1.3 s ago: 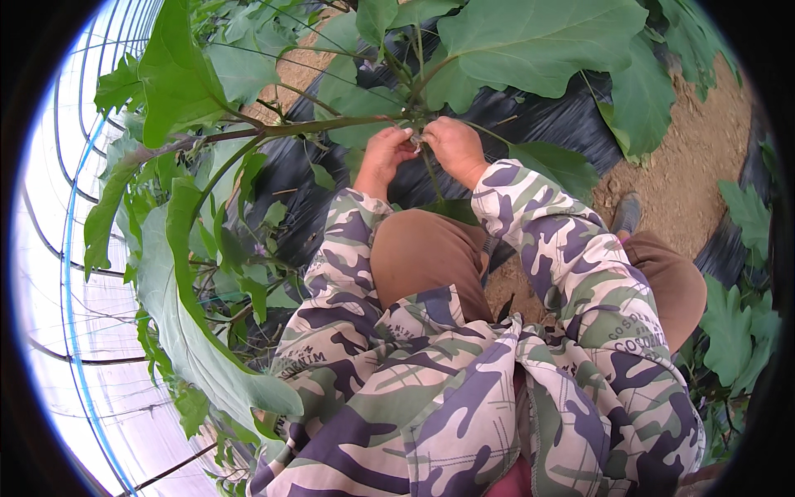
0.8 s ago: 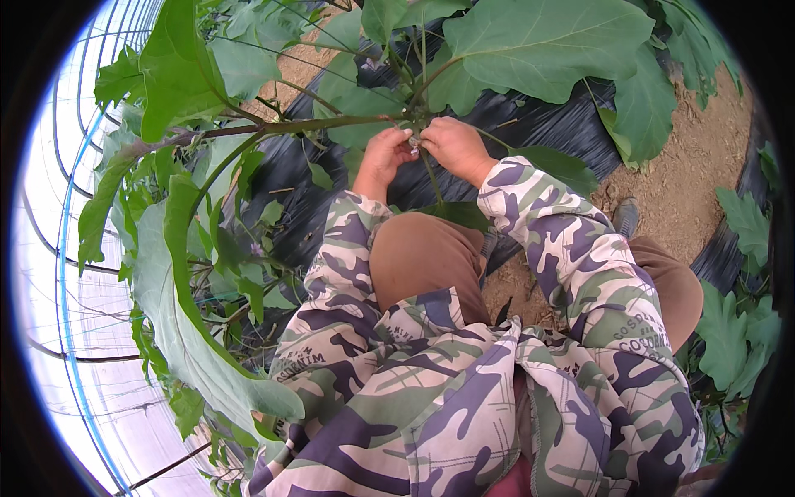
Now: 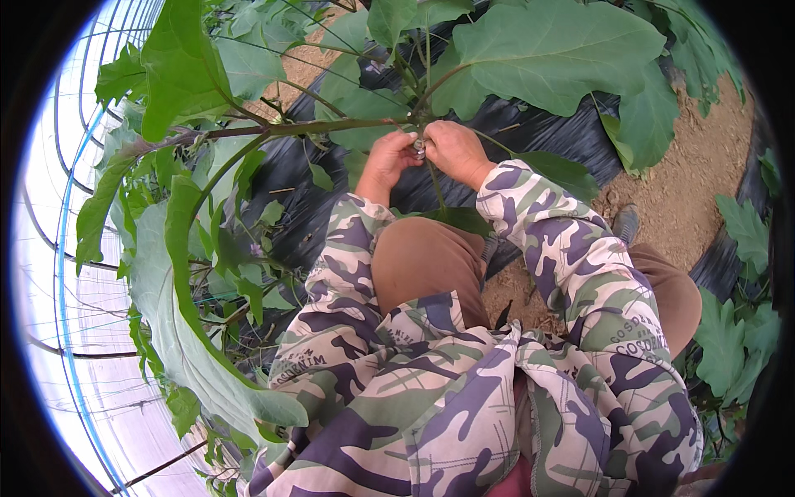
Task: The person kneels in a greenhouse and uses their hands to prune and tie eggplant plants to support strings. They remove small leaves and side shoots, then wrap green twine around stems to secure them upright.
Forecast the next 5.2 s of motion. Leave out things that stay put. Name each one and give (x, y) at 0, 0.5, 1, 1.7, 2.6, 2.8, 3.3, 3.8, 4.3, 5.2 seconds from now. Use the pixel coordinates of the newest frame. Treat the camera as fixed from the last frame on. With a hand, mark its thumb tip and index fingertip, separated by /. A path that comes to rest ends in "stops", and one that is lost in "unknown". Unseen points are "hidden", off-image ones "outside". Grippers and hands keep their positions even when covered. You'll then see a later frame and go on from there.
right hand: (427, 142)/(431, 140) (432, 132)/(436, 129) (432, 144)/(430, 139) (455, 136)/(454, 132) (434, 151)/(438, 150) (449, 145)/(448, 149) (450, 155)/(453, 155) (426, 149)/(429, 149) (464, 162)/(460, 160) (418, 144)/(419, 142)

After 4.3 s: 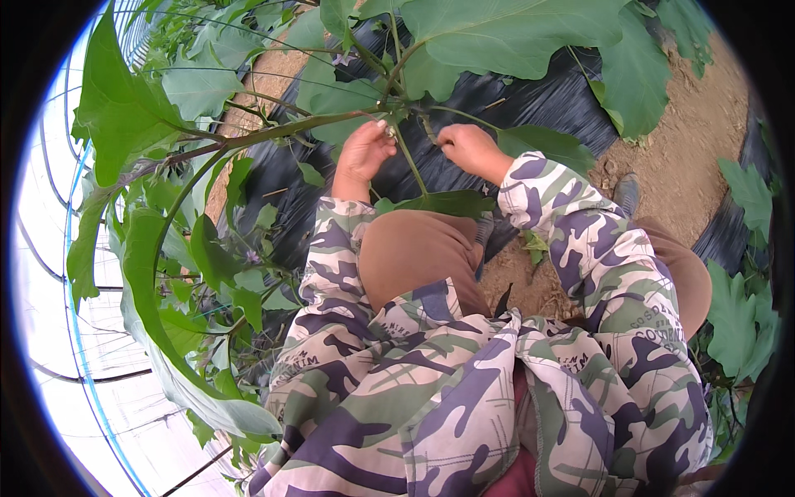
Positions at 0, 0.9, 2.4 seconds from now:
right hand: (447, 146)/(442, 144) (396, 133)/(397, 131) (396, 134)/(394, 132)

